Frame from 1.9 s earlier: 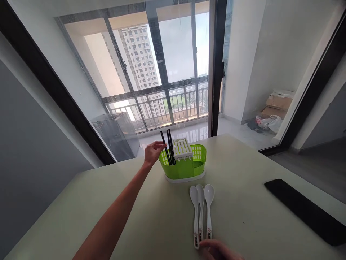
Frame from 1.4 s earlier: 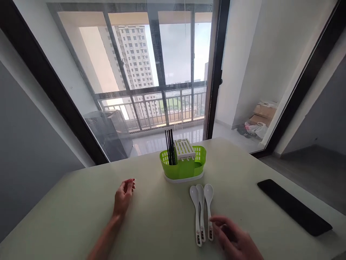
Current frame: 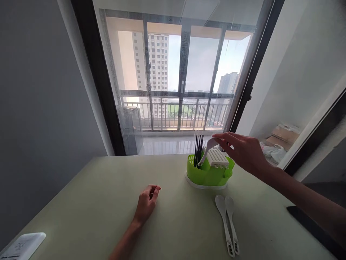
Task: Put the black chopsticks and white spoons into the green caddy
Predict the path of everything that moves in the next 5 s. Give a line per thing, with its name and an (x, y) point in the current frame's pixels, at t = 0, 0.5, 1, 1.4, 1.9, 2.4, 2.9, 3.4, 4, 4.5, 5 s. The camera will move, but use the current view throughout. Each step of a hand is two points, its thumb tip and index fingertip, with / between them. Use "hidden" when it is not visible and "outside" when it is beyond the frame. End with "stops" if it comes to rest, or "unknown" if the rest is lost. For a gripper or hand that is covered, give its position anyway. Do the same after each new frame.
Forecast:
white spoon: (207, 150) (202, 163) (205, 167) (205, 164) stops
white spoon: (231, 222) (231, 222) (231, 222) (231, 222) (234, 224) (232, 171) (210, 145) (196, 159) (197, 161) stops
white spoon: (224, 222) (224, 222) (224, 222) (224, 222) (224, 222) (224, 222) (224, 222) (224, 222) (224, 222) (225, 220) (201, 212)
left hand: (160, 187)/(161, 190) (161, 188)/(162, 193) (162, 188)/(162, 192) (164, 188)/(164, 192) (163, 188)/(163, 193) (164, 189)/(164, 193) (163, 190)/(164, 193) (164, 190)/(165, 195) (165, 189)/(165, 194) (165, 189)/(165, 193) (168, 189)/(166, 195)
right hand: (217, 143)/(213, 139) (209, 164)/(203, 164) (215, 173)/(208, 168) (236, 187)/(229, 179) (235, 199)/(235, 205) (248, 153)/(244, 154) (220, 135)/(222, 134) (202, 158)/(199, 161) (213, 183)/(206, 184) (226, 208)/(230, 210) (202, 215)/(209, 225)

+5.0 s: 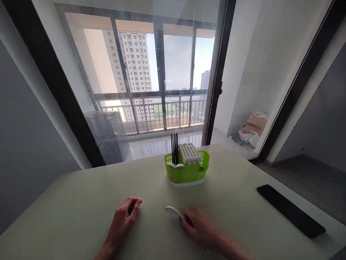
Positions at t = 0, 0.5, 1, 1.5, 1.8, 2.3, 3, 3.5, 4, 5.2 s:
white spoon: (180, 216) (179, 222) (185, 212) (154, 154) (160, 152) (164, 158) (192, 151) stops
left hand: (142, 200)/(142, 206) (160, 203)/(168, 207) (181, 196)/(179, 209) (144, 155)/(143, 153) (154, 150)/(155, 146) (165, 157)/(168, 156) (158, 167)/(157, 161) (136, 188)/(136, 188) (139, 194)/(142, 194) (140, 195)/(144, 195)
right hand: (181, 219)/(189, 228) (174, 215)/(185, 225) unknown

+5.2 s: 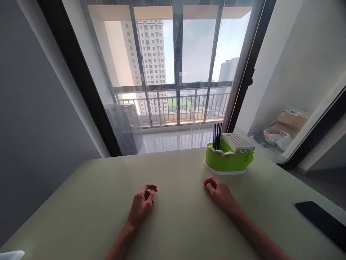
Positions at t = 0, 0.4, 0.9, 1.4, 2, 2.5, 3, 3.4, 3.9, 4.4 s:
right hand: (208, 184)/(205, 185) (205, 182)/(202, 185) (205, 182)/(202, 185) (205, 183)/(202, 185) (205, 183)/(202, 186) (205, 183)/(202, 185) (205, 183)/(202, 185) (206, 181)/(203, 182) (225, 173)/(224, 172) (228, 172)/(227, 172)

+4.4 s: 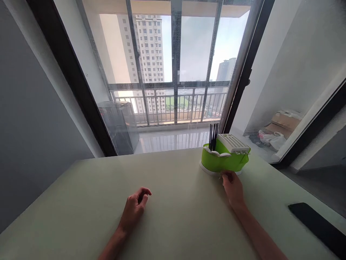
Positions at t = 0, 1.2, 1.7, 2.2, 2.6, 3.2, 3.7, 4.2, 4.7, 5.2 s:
bunch of black chopsticks: (213, 137) (213, 137) (213, 137) (213, 137) (213, 137) (213, 137) (213, 137) (213, 137) (213, 137) (174, 148)
left hand: (148, 194)/(151, 197) (149, 196)/(150, 200) (149, 196)/(150, 200) (149, 196)/(151, 201) (150, 197)/(151, 201) (149, 198)/(151, 202) (148, 198)/(151, 201) (145, 195)/(147, 198) (163, 139)/(157, 135) (178, 139)/(174, 140)

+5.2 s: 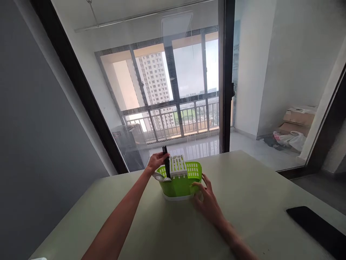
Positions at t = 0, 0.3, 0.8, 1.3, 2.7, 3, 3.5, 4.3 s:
bunch of black chopsticks: (167, 162) (153, 157) (115, 210) outside outside stops
white spoon: (167, 180) (167, 180) (167, 180) (167, 180) (167, 180) (167, 180) (168, 180) (157, 171)
white spoon: (160, 178) (160, 178) (160, 178) (160, 178) (160, 178) (160, 178) (165, 179) (156, 170)
white spoon: (156, 175) (156, 175) (156, 175) (156, 175) (156, 175) (156, 175) (163, 178) (154, 168)
left hand: (171, 154)/(170, 155) (146, 145)/(146, 147) (113, 188)/(113, 190) (115, 227)/(110, 229) (155, 186)/(155, 177) (173, 188)/(170, 174) (174, 183)/(173, 180) (157, 164)/(154, 167)
right hand: (196, 195)/(192, 186) (197, 195)/(193, 186) (198, 196)/(194, 187) (203, 195)/(202, 182) (209, 190)/(213, 183) stops

